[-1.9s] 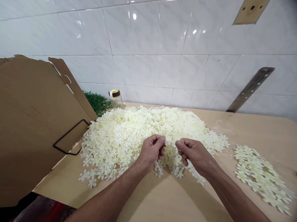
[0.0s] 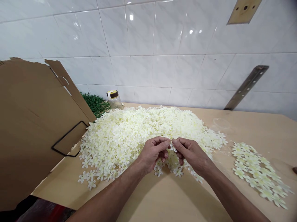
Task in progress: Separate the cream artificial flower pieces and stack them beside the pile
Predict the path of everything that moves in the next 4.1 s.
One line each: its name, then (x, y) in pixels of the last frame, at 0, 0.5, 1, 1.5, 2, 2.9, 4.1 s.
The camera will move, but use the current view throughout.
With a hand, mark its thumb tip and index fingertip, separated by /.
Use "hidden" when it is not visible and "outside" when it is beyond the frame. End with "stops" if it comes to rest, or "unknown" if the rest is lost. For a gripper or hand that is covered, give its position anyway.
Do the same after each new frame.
left hand: (171, 142)/(171, 144) (169, 141)/(167, 139) (169, 142)/(167, 138) (167, 140)/(165, 137) (167, 139)/(163, 136) (166, 139)/(163, 139) (170, 142)/(168, 147)
right hand: (173, 142)/(178, 155) (171, 145)/(176, 154) (171, 146)/(175, 153) (175, 141)/(176, 147) (174, 143)/(174, 145) (171, 144)/(172, 149) (170, 148)/(176, 156)

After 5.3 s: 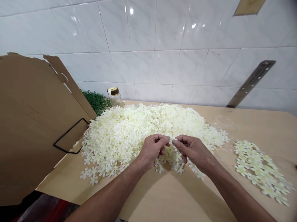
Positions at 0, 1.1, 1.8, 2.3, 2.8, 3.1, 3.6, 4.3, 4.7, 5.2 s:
left hand: (171, 138)/(169, 143) (165, 134)/(162, 137) (175, 142)/(172, 145) (172, 139)/(169, 144) (169, 137)/(167, 141) (170, 137)/(167, 142) (174, 140)/(171, 146) (165, 132)/(160, 129) (173, 139)/(172, 146) (175, 141)/(173, 146)
right hand: (174, 143)/(174, 148) (174, 144)/(173, 143) (175, 139)/(176, 135) (174, 142)/(178, 151) (176, 141)/(178, 147) (179, 136)/(185, 149) (174, 143)/(183, 153) (175, 142)/(180, 151) (178, 138)/(181, 151) (178, 137)/(182, 150)

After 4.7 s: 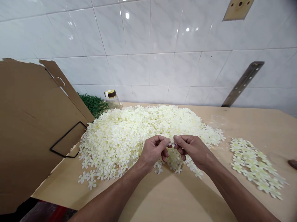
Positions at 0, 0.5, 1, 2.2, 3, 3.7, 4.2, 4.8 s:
cream artificial flower piece: (172, 143) (172, 144) (164, 138) (179, 147) (197, 165) (180, 138) (171, 128) (174, 114)
cream artificial flower piece: hidden hidden (191, 132) (239, 163) (245, 168) hidden hidden hidden
left hand: (170, 139)/(169, 146) (172, 141)/(170, 146) (163, 134)/(160, 137) (179, 150)/(178, 151) (198, 168)/(200, 171) (179, 140)/(177, 139) (171, 125)/(169, 131) (172, 113)/(168, 119)
right hand: (174, 138)/(179, 151) (174, 137)/(179, 149) (194, 127)/(191, 137) (240, 165)/(238, 165) (243, 168)/(240, 164) (193, 134)/(195, 145) (173, 126)/(170, 126) (174, 117)/(176, 122)

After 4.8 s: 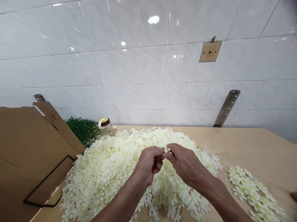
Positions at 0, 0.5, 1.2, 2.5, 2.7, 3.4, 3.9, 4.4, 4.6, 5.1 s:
cream artificial flower piece: (167, 150) (168, 153) (162, 146) (161, 150) (160, 149) (164, 151) (167, 152) (165, 150) (167, 152) (169, 156)
left hand: (165, 150)/(161, 156) (167, 154)/(163, 159) (160, 143)/(161, 154) (159, 148)/(158, 155) (158, 147)/(157, 155) (161, 150)/(160, 159) (166, 151)/(165, 157) (163, 148)/(164, 150) (165, 148)/(166, 152) (167, 150)/(166, 159)
right hand: (167, 153)/(169, 158) (168, 155)/(171, 163) (169, 151)/(162, 144) (171, 151)/(174, 158) (169, 152)/(166, 159) (179, 142)/(180, 155) (173, 150)/(171, 147) (170, 149)/(166, 149) (169, 148)/(171, 156) (169, 151)/(165, 153)

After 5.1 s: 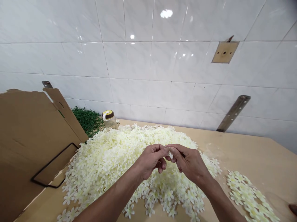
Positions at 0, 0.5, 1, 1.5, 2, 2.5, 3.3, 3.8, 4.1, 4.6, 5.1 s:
cream artificial flower piece: (171, 154) (170, 152) (171, 151) (168, 153) (171, 155) (169, 154) (168, 154) (169, 156) (165, 161) (166, 167) (166, 170)
cream artificial flower piece: hidden hidden (186, 155) (211, 152) hidden hidden hidden hidden hidden hidden hidden
left hand: (170, 148)/(168, 156) (170, 150)/(167, 155) (171, 149)/(169, 156) (169, 150)/(165, 155) (172, 151)/(167, 158) (169, 150)/(165, 157) (169, 150)/(165, 159) (170, 155)/(167, 161) (166, 161)/(165, 168) (166, 167)/(165, 175) (167, 174)/(166, 176)
right hand: (172, 149)/(167, 151) (175, 152)/(172, 149) (172, 151)/(171, 151) (201, 148)/(200, 146) (207, 156)/(209, 153) unknown

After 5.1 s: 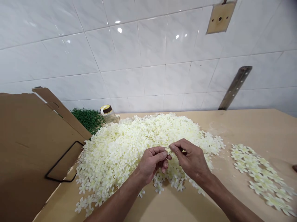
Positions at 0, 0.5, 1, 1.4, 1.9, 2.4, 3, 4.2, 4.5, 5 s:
cream artificial flower piece: (168, 150) (168, 152) (168, 153) (166, 154) (167, 153) (170, 152) (167, 153) (169, 153) (163, 147) (164, 148)
left hand: (170, 153)/(170, 156) (170, 155)/(171, 158) (169, 156)/(169, 159) (169, 158)/(169, 160) (167, 154)/(168, 159) (167, 153)/(167, 158) (167, 153)/(166, 159) (168, 153)/(167, 158) (160, 149)/(161, 150) (161, 151)/(161, 152)
right hand: (173, 146)/(172, 151) (173, 151)/(170, 152) (182, 142)/(180, 139) (172, 156)/(167, 151) (171, 153)/(171, 156) (176, 145)/(176, 147) (169, 155)/(165, 152) (172, 148)/(173, 154) (175, 143)/(176, 149) (168, 153)/(171, 147)

